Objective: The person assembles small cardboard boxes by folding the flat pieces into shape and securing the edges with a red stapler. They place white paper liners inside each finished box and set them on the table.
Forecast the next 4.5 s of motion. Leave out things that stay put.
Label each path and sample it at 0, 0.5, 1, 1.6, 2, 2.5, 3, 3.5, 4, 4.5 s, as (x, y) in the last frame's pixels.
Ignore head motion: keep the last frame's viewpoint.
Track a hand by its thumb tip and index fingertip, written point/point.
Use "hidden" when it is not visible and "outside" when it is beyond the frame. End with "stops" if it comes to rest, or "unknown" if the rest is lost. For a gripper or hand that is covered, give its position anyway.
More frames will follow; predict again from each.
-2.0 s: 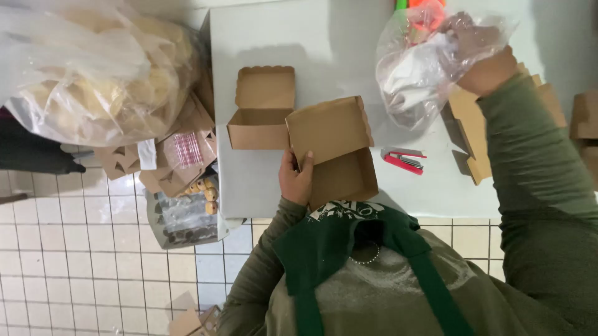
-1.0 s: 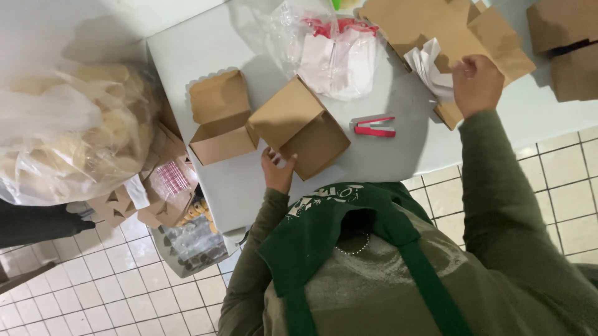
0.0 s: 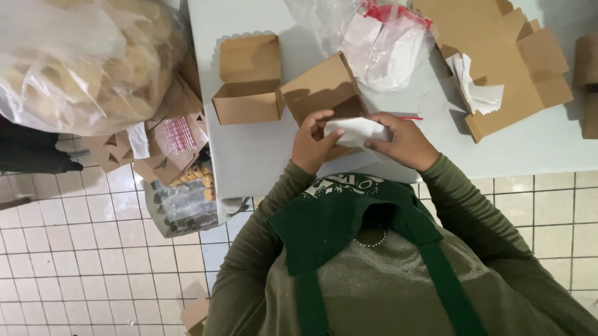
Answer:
open brown cardboard box: (325, 103) (325, 103) (325, 103) (332, 122) (328, 118) (339, 117) (332, 120) (291, 47) (289, 27) outside
open brown cardboard box: (249, 82) (249, 82) (249, 82) (249, 82) (249, 82) (249, 82) (249, 82) (218, 60) (218, 47) outside
bunch of white paper liners: (474, 88) (474, 88) (474, 88) (474, 88) (474, 88) (474, 88) (474, 88) (474, 88) (474, 88) (514, 66)
white paper liner: (356, 132) (350, 133) (333, 128) (338, 147) (338, 147) (335, 151) (312, 156) outside stops
left hand: (338, 129)/(335, 118) (332, 142)/(335, 123) (325, 138)/(328, 134) (340, 166)/(337, 157) (335, 152)/(332, 144) (338, 143)/(340, 136) (313, 130)/(317, 120) (248, 106)/(246, 106) (257, 102)/(253, 97) (287, 132)/(273, 117)
right hand: (368, 146)/(363, 121) (378, 132)/(379, 103) (366, 124)/(362, 124) (359, 149)/(361, 145) (353, 145)/(349, 142) (359, 148)/(356, 141) (350, 162)/(348, 144) (339, 97)/(335, 96) (324, 81)/(321, 76) (484, 77)/(517, 53)

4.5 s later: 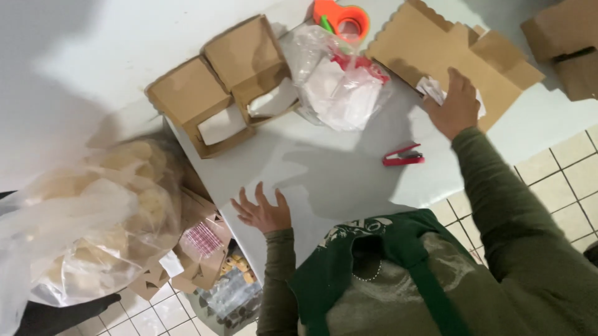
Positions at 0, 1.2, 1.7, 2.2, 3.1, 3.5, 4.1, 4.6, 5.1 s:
bunch of white paper liners: (447, 95) (343, 127) stops
white paper liner: hidden (425, 101) (336, 145) stops
foldable scalloped cardboard box blank: (453, 65) (453, 65) (453, 65) (426, 71) (435, 76) (421, 77) (294, 150) (262, 206) (280, 196)
stack of flat cardboard box blanks: hidden hidden hidden hidden hidden (395, 101) (388, 121) stops
left hand: (278, 192)/(260, 184) (283, 194)/(272, 186) (282, 196)/(272, 189) (282, 195)/(272, 190) (284, 193)/(276, 187) (399, 145)/(407, 115) (319, 160)/(315, 142) (276, 198)/(270, 183) (292, 195)/(290, 190)
right hand: (436, 92)/(455, 65) (431, 111)/(437, 113) (402, 106)/(413, 91) (419, 107)/(422, 103) (425, 99)/(435, 98) (447, 79)/(450, 81) (368, 151)/(366, 158) (293, 196)/(291, 194) (303, 186)/(304, 178)

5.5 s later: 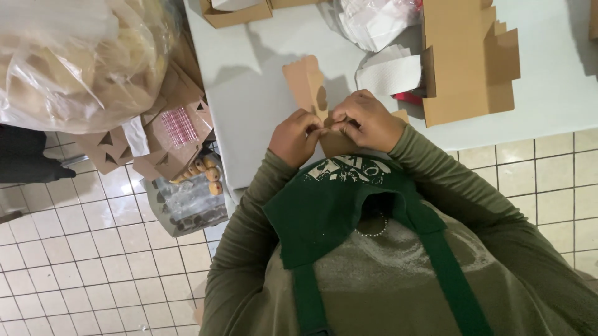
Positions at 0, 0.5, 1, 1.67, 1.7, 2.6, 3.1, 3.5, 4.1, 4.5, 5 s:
foldable scalloped cardboard box blank: (327, 114) (329, 107) (335, 110) (332, 101) (333, 100) (340, 119) (344, 118) (334, 106) (324, 108) (320, 99) (320, 109)
red stapler: (407, 97) (410, 96) (472, 78) (346, 91) (348, 90) (406, 88) (432, 111) (383, 111) (393, 95) (367, 92) (389, 90)
left hand: (324, 131)/(319, 128) (310, 115)/(305, 115) (325, 124)/(321, 121) (344, 129)/(339, 111) (343, 128)/(340, 113) (334, 136)/(329, 131) (353, 126)/(346, 119) (349, 128)/(345, 128) (351, 123)/(344, 123) (355, 124)/(347, 118) (340, 128)/(341, 117)
right hand: (340, 122)/(340, 115) (416, 104)/(424, 87) (449, 87)/(456, 60) (335, 89)/(342, 90) (335, 89)/(342, 91) (389, 85)/(392, 75) (408, 111)/(417, 108) (371, 124)/(368, 104) (376, 92)/(381, 90) (355, 87)/(362, 94) (384, 78)/(380, 82)

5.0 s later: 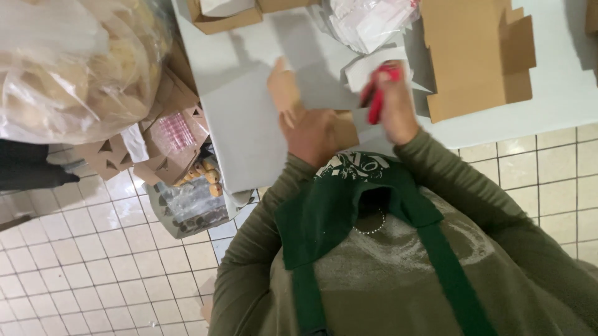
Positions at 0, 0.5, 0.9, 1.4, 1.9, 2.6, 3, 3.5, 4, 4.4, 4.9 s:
foldable scalloped cardboard box blank: (313, 112) (308, 112) (324, 117) (317, 107) (309, 107) (321, 103) (322, 102) (337, 99) (342, 96) (326, 107) (317, 111)
red stapler: (381, 91) hidden hidden hidden hidden (364, 127) (377, 112) (339, 98) (339, 100) (397, 69) (355, 113)
left hand: (334, 130)/(335, 119) (257, 146)/(267, 135) (294, 140)/(292, 121) (294, 121)/(297, 129) (304, 121)/(296, 130) (309, 133)/(308, 139) (312, 133)/(314, 134) (341, 135)/(338, 133) (338, 142)/(337, 133) (322, 142)/(314, 131) (320, 146)/(315, 137)
right hand: (375, 78)/(371, 83) (358, 129)/(358, 106) (345, 136)/(342, 113) (344, 123)/(340, 116) (334, 130)/(328, 132) (357, 104)/(350, 90) (382, 125)/(376, 114) (328, 92)/(329, 99) (323, 101)/(327, 108) (381, 73)/(385, 60) (340, 130)/(345, 122)

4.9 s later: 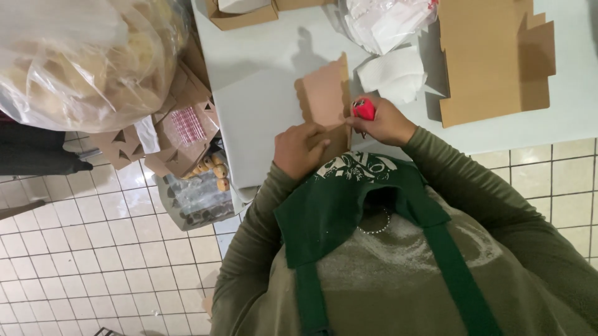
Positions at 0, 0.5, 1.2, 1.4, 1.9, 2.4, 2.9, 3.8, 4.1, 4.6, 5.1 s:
foldable scalloped cardboard box blank: (325, 107) (315, 109) (319, 108) (317, 105) (315, 105) (299, 100) (319, 112) (314, 113) stops
red stapler: (363, 110) (355, 114) (358, 108) (352, 104) (358, 106) (350, 108) (361, 109) (357, 115) (360, 114) (357, 117) (354, 116)
left hand: (328, 142)/(323, 133) (315, 141)/(310, 134) (316, 147)/(316, 144) (318, 143)/(316, 141) (321, 139)/(317, 137) (330, 135)/(325, 133) (330, 139)/(326, 137) (328, 133)/(321, 133) (333, 137)/(324, 136) (329, 134)/(323, 134) (328, 135)/(321, 135)
right hand: (347, 127)/(353, 119) (336, 139)/(341, 110) (340, 117)/(347, 107) (338, 118)/(347, 104) (346, 120)/(352, 98) (342, 126)/(340, 107) (345, 119)/(352, 109) (343, 129)/(349, 115) (343, 129)/(350, 114) (340, 132)/(347, 117) (338, 130)/(345, 117)

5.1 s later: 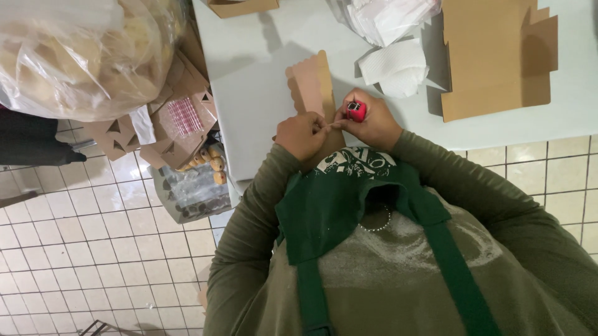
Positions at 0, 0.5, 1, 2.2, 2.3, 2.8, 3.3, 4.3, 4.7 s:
foldable scalloped cardboard box blank: (314, 105) (330, 106) (336, 104) (334, 104) (326, 102) (309, 112) (309, 120) (305, 123) (309, 125)
red stapler: (355, 111) (370, 98) (380, 96) (377, 65) (375, 66) (378, 96) (374, 107) (362, 82) (361, 87)
left hand: (329, 130)/(321, 130) (332, 120)/(329, 118) (337, 119)/(331, 119) (342, 133)/(330, 129) (335, 132)/(321, 130) (337, 117)/(339, 112) (351, 120)/(348, 117) (360, 114)/(354, 105) (363, 117)/(362, 96)
right hand: (339, 125)/(346, 112) (349, 111)/(359, 100) (359, 93)/(366, 93) (358, 50)/(360, 27) (356, 63)/(352, 43) (362, 88)/(364, 83) (364, 118)/(362, 112) (349, 76)/(356, 82) (346, 80)/(359, 89)

